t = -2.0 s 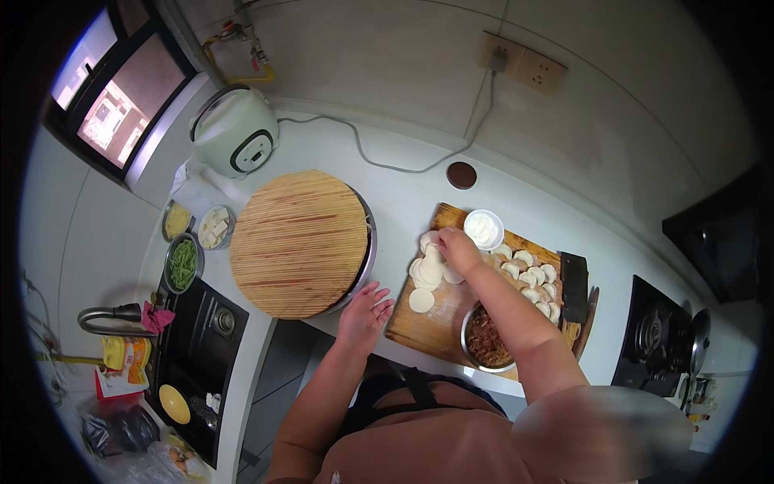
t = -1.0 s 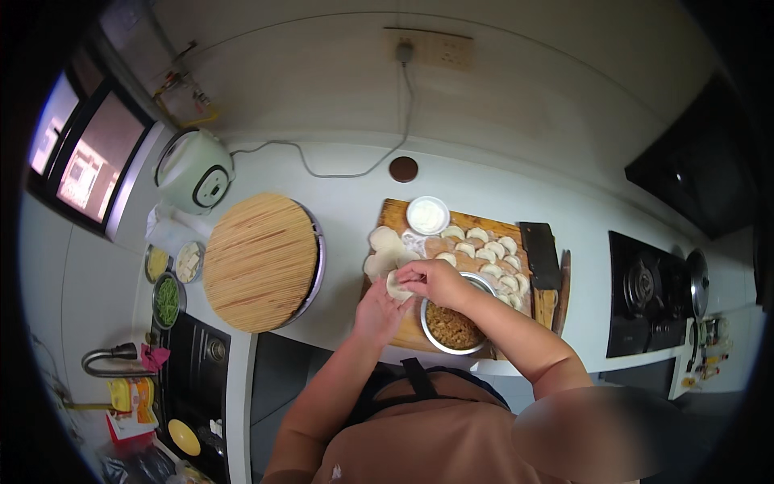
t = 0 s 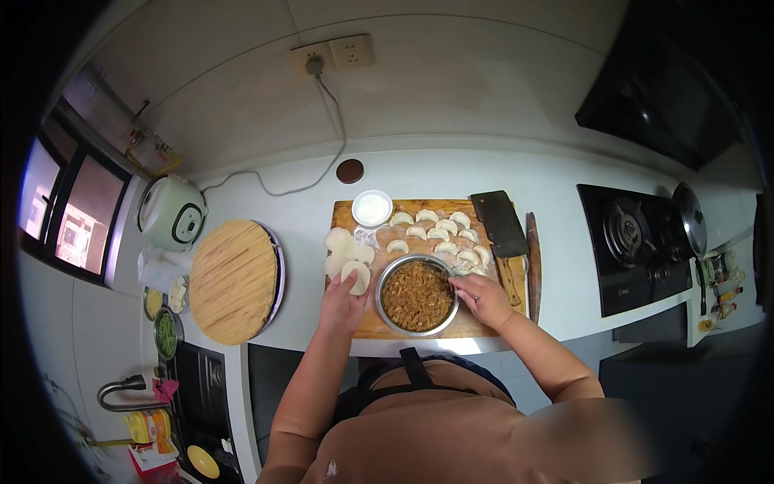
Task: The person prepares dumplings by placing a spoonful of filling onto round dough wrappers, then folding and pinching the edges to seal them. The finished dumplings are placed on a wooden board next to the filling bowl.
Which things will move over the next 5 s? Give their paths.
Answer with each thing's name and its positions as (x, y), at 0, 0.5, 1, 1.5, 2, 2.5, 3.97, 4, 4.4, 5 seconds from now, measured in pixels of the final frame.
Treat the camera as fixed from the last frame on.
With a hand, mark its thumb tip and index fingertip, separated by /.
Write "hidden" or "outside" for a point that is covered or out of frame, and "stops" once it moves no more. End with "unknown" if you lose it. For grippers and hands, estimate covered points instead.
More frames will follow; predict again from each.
round dough wrapper folded into a dumpling: (356, 277) (358, 280) (361, 283) (363, 287) (369, 285) (370, 288) (354, 294) (354, 294) (371, 291) (407, 276)
metal spoon: (450, 277) (441, 273) (453, 294) (461, 290) (464, 304) (455, 299) (422, 274) (421, 274) (446, 268) (452, 267)
left hand: (351, 271)/(353, 260) (346, 273)/(356, 263) (350, 275)/(357, 264) (352, 281)/(358, 269) (359, 277)/(365, 268) (362, 281)/(366, 271) (346, 288)/(353, 279) (346, 288)/(353, 279) (358, 283)/(367, 277) (384, 265)/(405, 260)
right hand: (458, 293)/(453, 281) (444, 278)/(439, 272) (469, 305)/(463, 299) (466, 294)/(461, 288) (476, 310)/(469, 307) (471, 298)/(460, 299) (428, 280)/(422, 277) (428, 279)/(423, 277) (455, 258)/(447, 265) (474, 270)/(462, 267)

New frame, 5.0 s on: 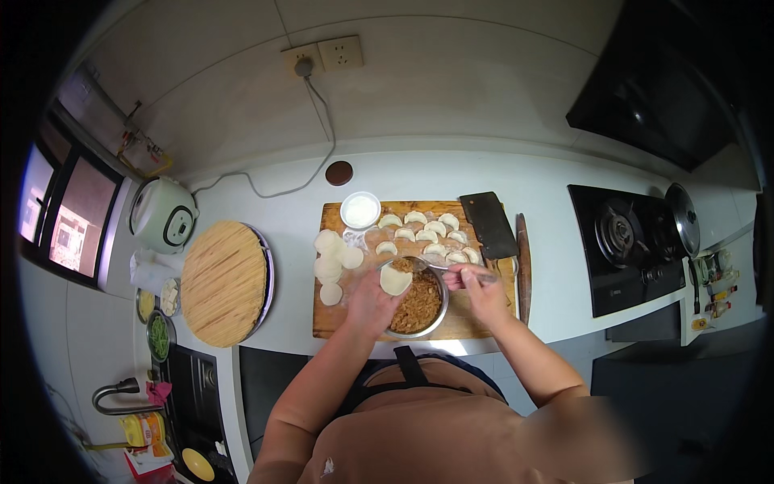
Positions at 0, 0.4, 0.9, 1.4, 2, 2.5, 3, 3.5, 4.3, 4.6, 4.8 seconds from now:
round dough wrapper folded into a dumpling: (395, 278) (389, 269) (380, 274) (396, 296) (388, 288) (373, 275) (395, 288) (405, 298) (411, 297) stops
metal spoon: (440, 269) (419, 291) (455, 300) (430, 305) (424, 286) (435, 296) (441, 306) hidden hidden hidden hidden
left hand: (372, 267)/(393, 262) (353, 253)/(390, 250) (348, 261)/(375, 252) (374, 267)/(402, 272) (361, 268)/(392, 268) (375, 282)/(372, 260) (401, 300)/(396, 272) (408, 309)/(406, 281) (403, 304)/(407, 283) (404, 306)/(407, 284) (406, 310)/(411, 290)
right hand: (462, 272)/(450, 269) (435, 320)/(426, 308) (465, 307)/(455, 298) (457, 310)/(447, 307) (457, 276)/(447, 279) (449, 310)/(435, 299) (448, 313)/(438, 294) (424, 302)/(416, 286) (429, 298)/(428, 282) (425, 306)/(422, 290) (425, 307)/(425, 296)

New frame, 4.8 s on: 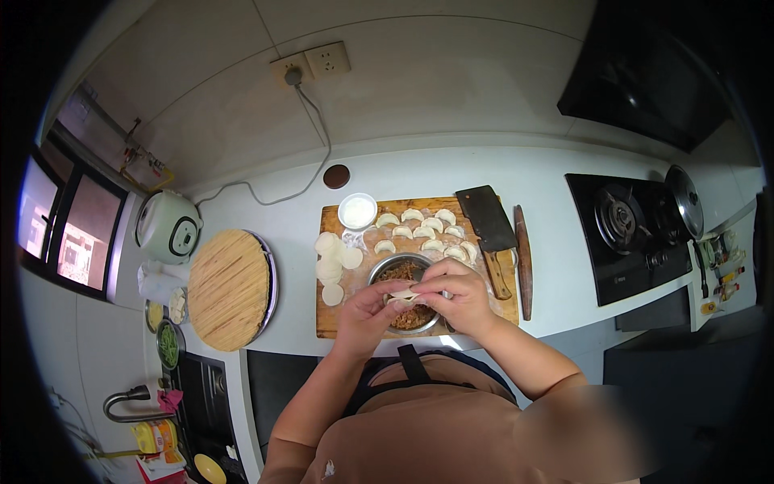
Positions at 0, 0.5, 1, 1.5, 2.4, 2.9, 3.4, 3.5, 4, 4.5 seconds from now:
round dough wrapper folded into a dumpling: (404, 296) (406, 294) (410, 301) (408, 301) (410, 307) (413, 300) (416, 302) (415, 299) (420, 309) (418, 305)
left hand: (400, 303)/(405, 283) (399, 297)/(403, 273) (406, 313)/(408, 275) (410, 311)/(405, 269) (417, 312)/(418, 282) (419, 311)/(422, 285) (419, 309)/(426, 291) (418, 306)/(424, 292) (419, 304)/(428, 300) (418, 312)/(425, 294)

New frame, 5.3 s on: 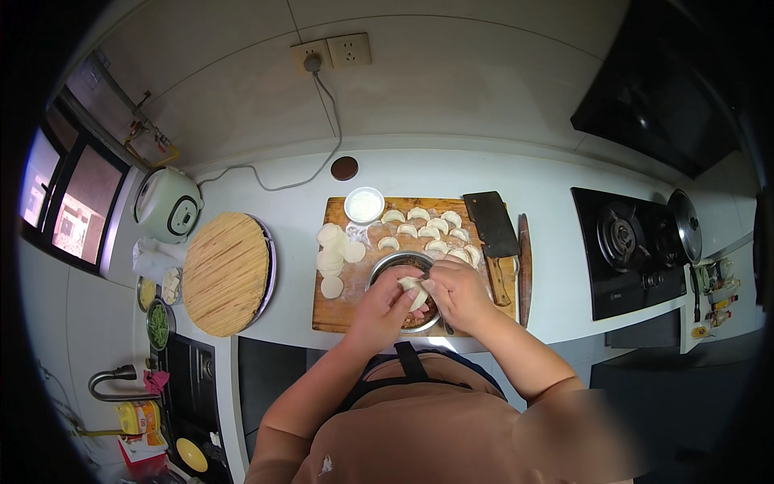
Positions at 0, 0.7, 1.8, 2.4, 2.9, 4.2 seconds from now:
round dough wrapper folded into a dumpling: (414, 292) (409, 288) (408, 278) (404, 290) (476, 290) hidden
left hand: (413, 292)/(420, 271) (409, 290)/(415, 268) (409, 280)/(413, 264) (385, 275)/(400, 267) (352, 262)/(358, 256) (279, 289)/(284, 283)
right hand: (427, 283)/(434, 285) (422, 284)/(426, 286) (426, 284)/(435, 285) (406, 294)/(401, 278) (475, 295)/(474, 284) (328, 245)/(330, 228)

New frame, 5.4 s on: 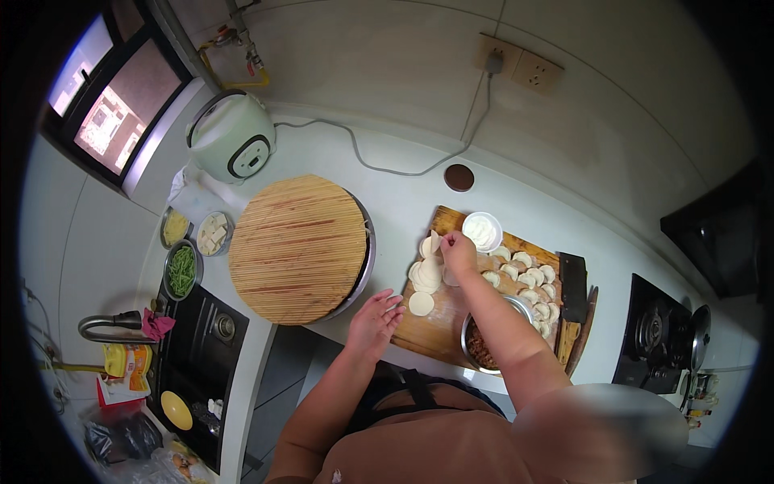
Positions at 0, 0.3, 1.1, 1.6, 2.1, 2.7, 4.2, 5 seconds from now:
round dough wrapper: (435, 242) (438, 243) (427, 242) (441, 242) (440, 241) (438, 238) (442, 326) (442, 326)
left hand: (380, 298)/(390, 292) (384, 298)/(392, 292) (412, 257)/(410, 243) (419, 253)/(416, 239) (431, 250)/(427, 244) (430, 248)/(425, 241) (417, 257)/(414, 244) (422, 268)/(417, 263)
right hand: (444, 239)/(445, 242) (447, 240)/(444, 245) (431, 254)/(434, 247) (451, 245)/(448, 249) (450, 244)/(446, 247) (443, 249)/(446, 247) (443, 274)/(444, 271) (460, 276)/(461, 274)

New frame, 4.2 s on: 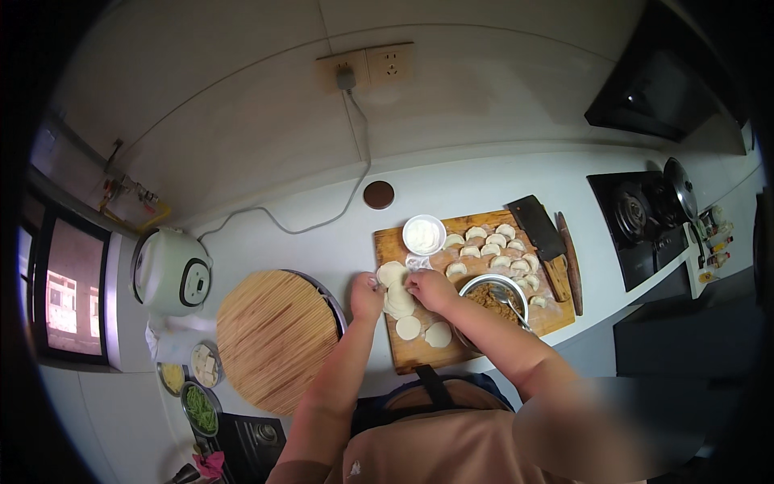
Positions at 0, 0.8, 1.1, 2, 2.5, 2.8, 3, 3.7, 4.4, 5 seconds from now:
round dough wrapper: (410, 281) (421, 290) (430, 297) stops
round dough wrapper: hidden hidden hidden (399, 296) (405, 295) (424, 330) (425, 360) stops
left hand: (383, 287)/(373, 277) (392, 293)/(386, 292) (393, 293)/(386, 292) (382, 298)/(383, 293) (392, 312)/(395, 295) (388, 320)/(389, 307) (389, 329)/(387, 317) (391, 325)/(380, 311) (388, 291)/(383, 276) (390, 286)/(384, 278)
right hand: (412, 290)/(411, 286) (428, 282)/(428, 279) (432, 284)/(430, 282) (427, 303)/(427, 303) (411, 298)/(411, 294) (428, 329)/(422, 324) (424, 351)/(416, 349) (419, 301)/(412, 297) (396, 273)/(382, 261) (396, 272)/(383, 264)

